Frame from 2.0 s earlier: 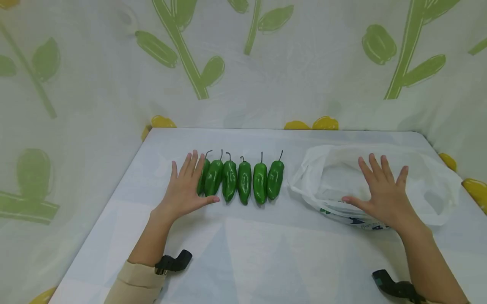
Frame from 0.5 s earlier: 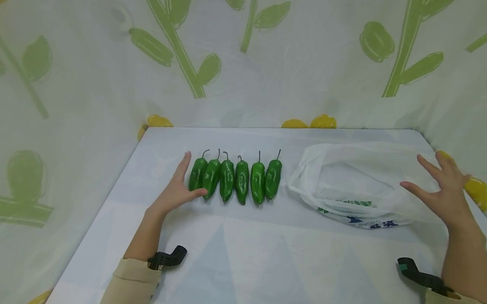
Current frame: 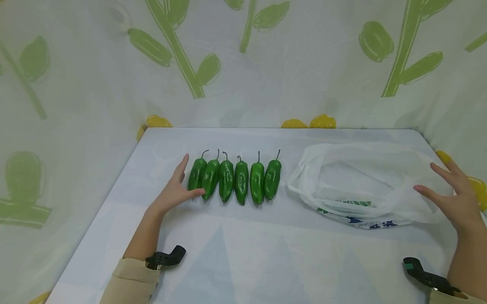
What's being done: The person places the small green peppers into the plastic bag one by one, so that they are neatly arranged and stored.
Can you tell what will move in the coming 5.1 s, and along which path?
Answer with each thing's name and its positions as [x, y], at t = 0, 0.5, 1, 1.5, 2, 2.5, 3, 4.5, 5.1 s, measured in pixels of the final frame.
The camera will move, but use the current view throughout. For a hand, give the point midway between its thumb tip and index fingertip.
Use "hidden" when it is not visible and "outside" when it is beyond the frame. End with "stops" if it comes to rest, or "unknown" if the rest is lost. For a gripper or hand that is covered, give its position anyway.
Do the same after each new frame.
small green pepper: [196, 175] [196, 175] [197, 175] [198, 175] [196, 171] [193, 171] [189, 170] [229, 150] [259, 149]
left hand: [194, 172] [192, 173] [194, 176] [193, 175] [190, 174] [186, 172] [185, 170] [225, 148] [255, 147]
right hand: [428, 175] [419, 179] [407, 184] stops

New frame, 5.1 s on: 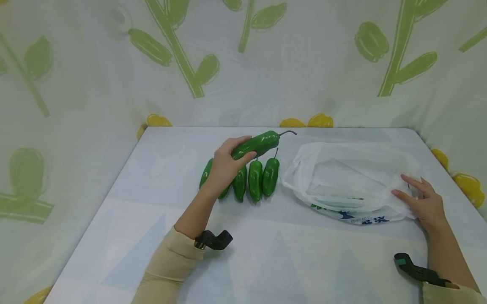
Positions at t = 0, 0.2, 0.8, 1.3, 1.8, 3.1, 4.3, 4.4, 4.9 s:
small green pepper: [256, 145] [270, 147] [299, 151] [324, 160] [341, 171] [341, 166] stops
left hand: [253, 145] [266, 147] [295, 150] [320, 160] [335, 169] [336, 166] [339, 164] [337, 164] [322, 160]

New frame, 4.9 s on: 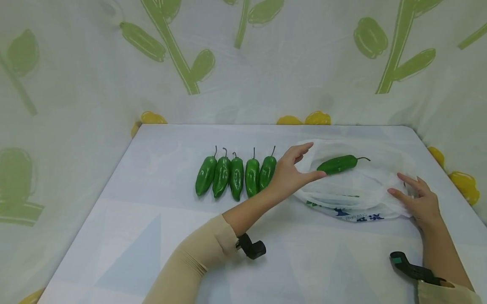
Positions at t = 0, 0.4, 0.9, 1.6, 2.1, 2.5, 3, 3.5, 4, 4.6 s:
small green pepper: [205, 176] [205, 176] [205, 176] [205, 176] [205, 176] [205, 176] [206, 173] [202, 171] [201, 166] [215, 153]
left hand: [319, 159] [295, 161] [254, 164] [208, 151] [202, 154] [204, 161] [204, 166] [202, 167] [200, 162] [214, 149]

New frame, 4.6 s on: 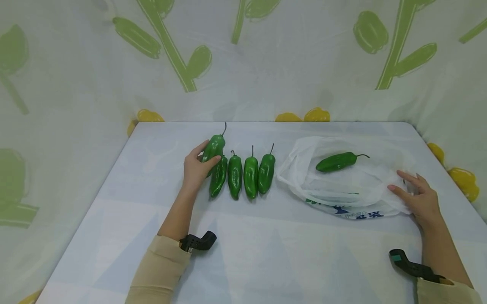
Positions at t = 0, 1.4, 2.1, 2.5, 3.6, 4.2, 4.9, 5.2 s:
small green pepper: [212, 152] [283, 137] [324, 140] [339, 147] [340, 174] stops
left hand: [212, 148] [284, 134] [326, 140] [339, 149] [341, 173] [341, 168] [351, 165] [353, 168]

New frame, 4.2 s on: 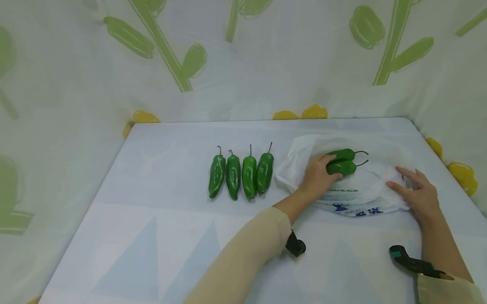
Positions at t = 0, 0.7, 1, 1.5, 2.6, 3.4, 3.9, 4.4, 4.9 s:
left hand: [339, 165] [349, 163] [352, 166] [336, 174] [259, 168] [218, 155] [214, 160] [214, 165] [214, 167]

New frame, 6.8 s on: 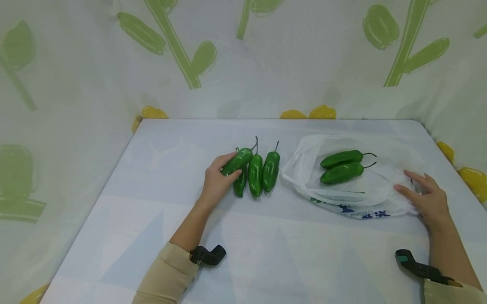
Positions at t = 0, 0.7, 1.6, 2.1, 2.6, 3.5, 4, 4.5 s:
small green pepper: [237, 162] [262, 159] [320, 156] [346, 173] [352, 183] [349, 177] stops
left hand: [238, 161] [263, 159] [322, 158] [346, 173] [353, 183] [346, 173] [350, 172] [351, 171]

